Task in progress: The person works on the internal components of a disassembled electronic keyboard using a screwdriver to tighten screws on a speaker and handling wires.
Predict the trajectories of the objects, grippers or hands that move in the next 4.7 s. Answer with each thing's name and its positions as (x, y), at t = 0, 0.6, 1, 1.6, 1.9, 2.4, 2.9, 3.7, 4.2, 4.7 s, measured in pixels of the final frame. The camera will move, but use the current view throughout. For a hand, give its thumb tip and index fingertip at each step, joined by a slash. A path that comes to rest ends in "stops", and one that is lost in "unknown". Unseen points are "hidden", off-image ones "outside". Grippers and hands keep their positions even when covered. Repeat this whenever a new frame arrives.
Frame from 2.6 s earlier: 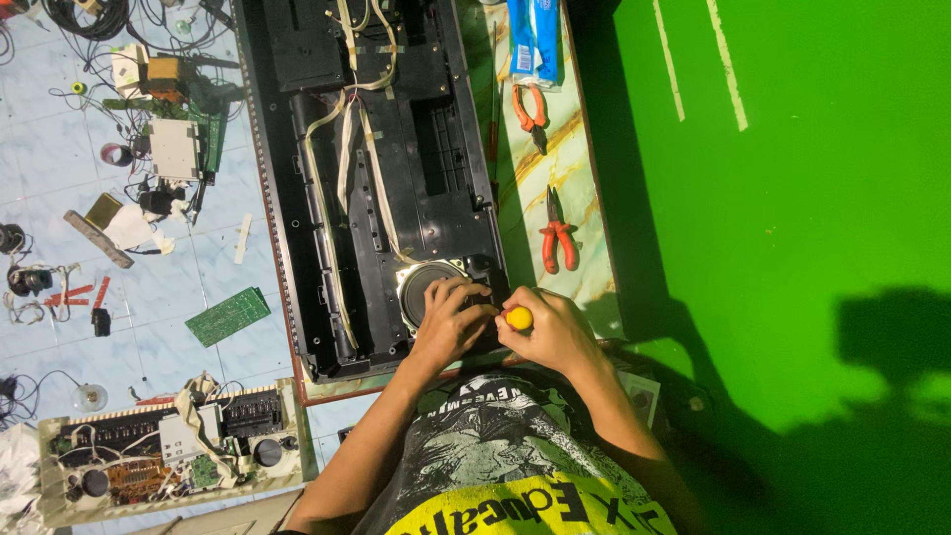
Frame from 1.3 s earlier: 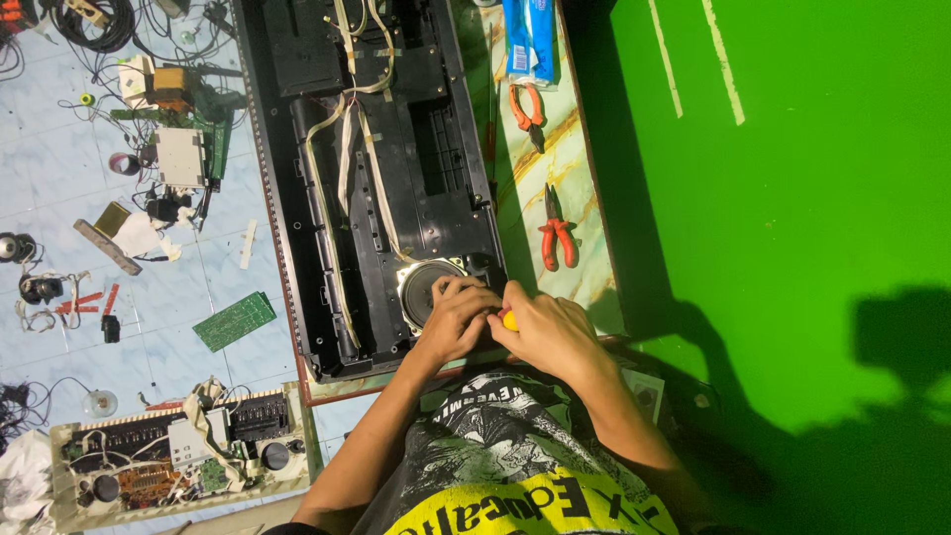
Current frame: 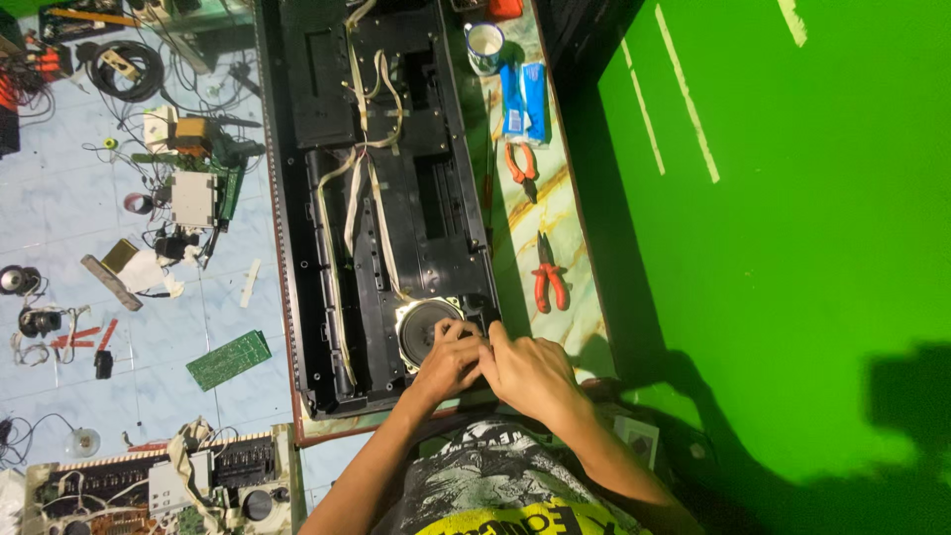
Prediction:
left hand: (486, 367)/(487, 351) (486, 366)/(488, 350) (490, 365)/(493, 350) (491, 364)/(493, 342) (492, 365)/(494, 341) (490, 369)/(494, 346) (494, 359)/(494, 344) (495, 355)/(495, 343) (491, 363)/(497, 335) (502, 346)/(500, 325)
right hand: (484, 349)/(499, 341) (480, 351)/(490, 343) (480, 363)/(493, 350) (485, 355)/(497, 341) (484, 354)/(499, 344) (491, 353)/(501, 344) (490, 352)/(509, 341) (492, 346)/(515, 336) (494, 366)/(499, 340) (483, 350)/(498, 333)

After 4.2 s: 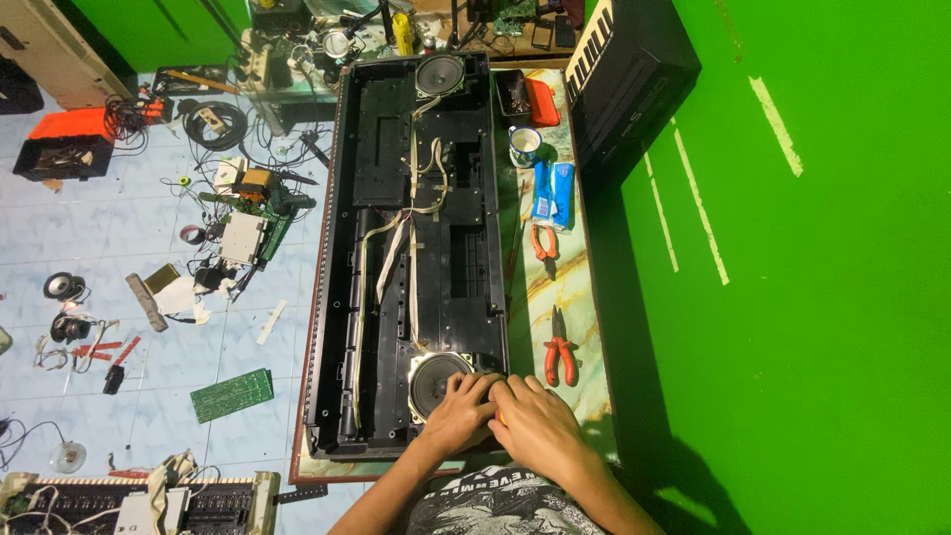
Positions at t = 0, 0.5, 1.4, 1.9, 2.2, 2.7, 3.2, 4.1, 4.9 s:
red and yellow screwdriver: hidden (500, 411) (505, 424) (508, 421) (510, 419) hidden hidden (512, 419) (521, 413)
left hand: (488, 428)/(499, 401) (502, 414)/(504, 392) stops
right hand: (493, 425)/(503, 401) (486, 406)/(503, 395) (493, 427)/(509, 412) (497, 422)/(509, 405) (503, 429)/(508, 414) (496, 410)/(509, 403) (497, 400)/(514, 395) (513, 437)/(507, 417) (506, 412)/(531, 406)

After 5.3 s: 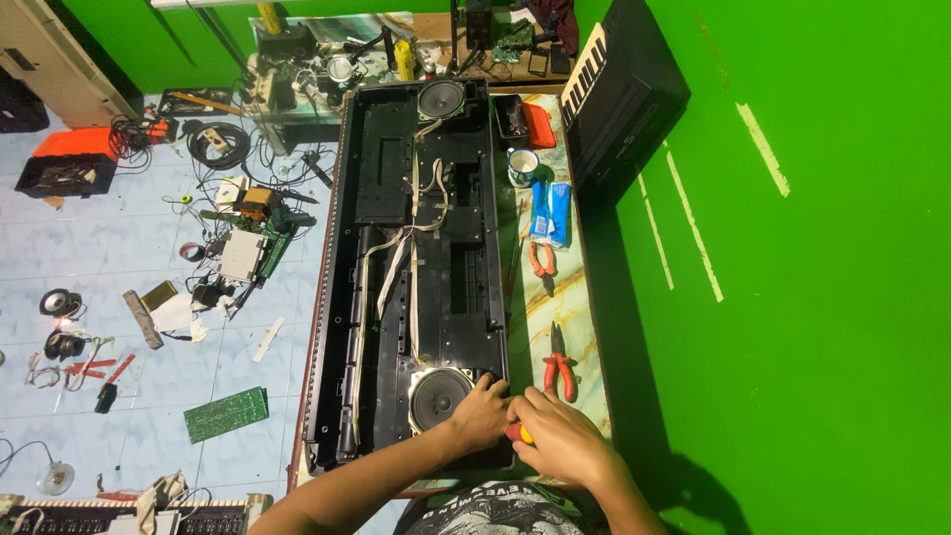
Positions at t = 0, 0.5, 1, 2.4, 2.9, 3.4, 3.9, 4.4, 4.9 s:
right hand: (517, 447)/(519, 422) (507, 416)/(523, 408) (506, 419)/(528, 409) (514, 433)/(519, 407) (516, 422)/(523, 403) (511, 422)/(526, 397) (509, 432)/(511, 401) (508, 409)/(526, 401) (506, 423)/(512, 401)

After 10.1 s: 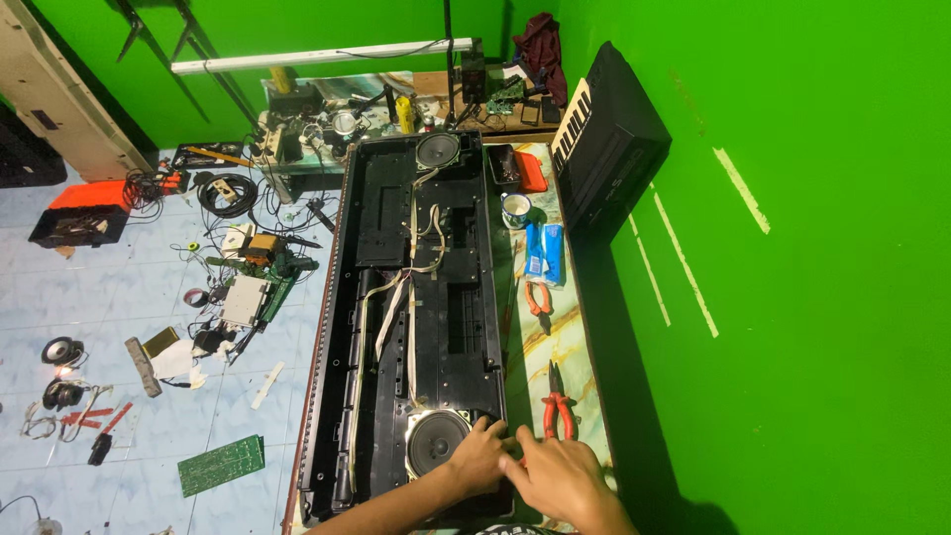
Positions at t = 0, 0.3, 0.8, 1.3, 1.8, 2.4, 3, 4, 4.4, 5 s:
red and yellow screwdriver: hidden hidden (520, 462) (511, 468) (509, 457) (518, 468) (522, 466) (520, 453) (507, 455) (500, 436)
left hand: (499, 478)/(501, 466) (496, 478)/(490, 471) (495, 476)/(496, 464) (492, 477)/(497, 463) (491, 476)/(497, 463) (492, 474)/(497, 460) (494, 479)/(495, 465) (504, 463)/(507, 451) (493, 457)/(492, 438) (462, 428)/(459, 422)
right hand: (510, 463)/(528, 444) (511, 473)/(514, 447) (514, 469)/(529, 444) (512, 479)/(513, 449) (509, 456)/(523, 445) (515, 474)/(521, 449) (516, 472)/(524, 447) (513, 462)/(523, 443) (505, 464)/(514, 450) (526, 443)/(530, 427)

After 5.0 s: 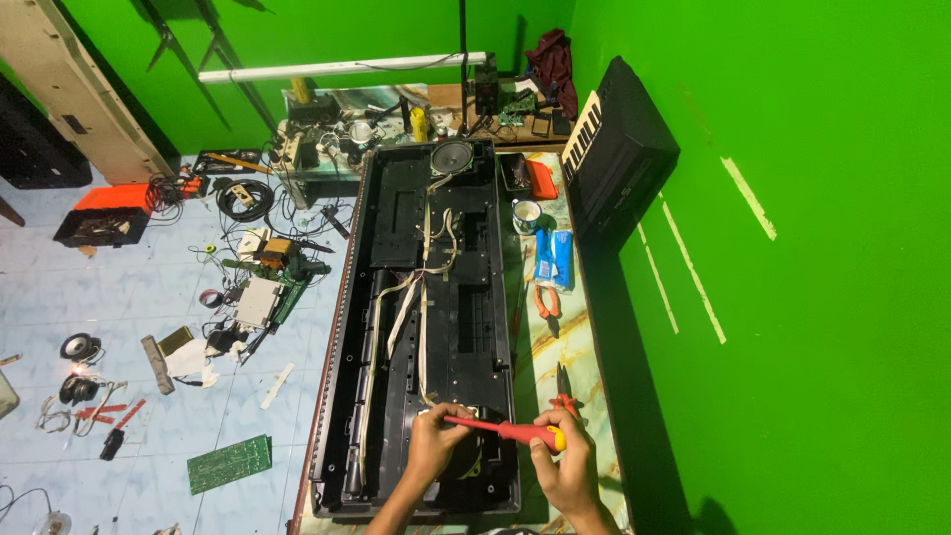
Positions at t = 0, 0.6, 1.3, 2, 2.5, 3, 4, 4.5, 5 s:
red and yellow screwdriver: (510, 431) (491, 416) (470, 429) (460, 436) (442, 426) stops
left hand: (470, 425)/(467, 420) (466, 433)/(467, 429) (485, 433)/(483, 431) (477, 443)/(477, 444) (478, 445)/(477, 446) (482, 445)/(480, 446) (450, 437)/(448, 438) (335, 475)/(326, 467) outside
right hand: (536, 437)/(541, 422) (519, 425)/(521, 416) (498, 449)/(495, 429) (488, 465)/(486, 441) (487, 470)/(486, 443) (486, 466)/(489, 443) (456, 448)/(453, 435) (340, 477)/(332, 463) (165, 480)/(170, 471)

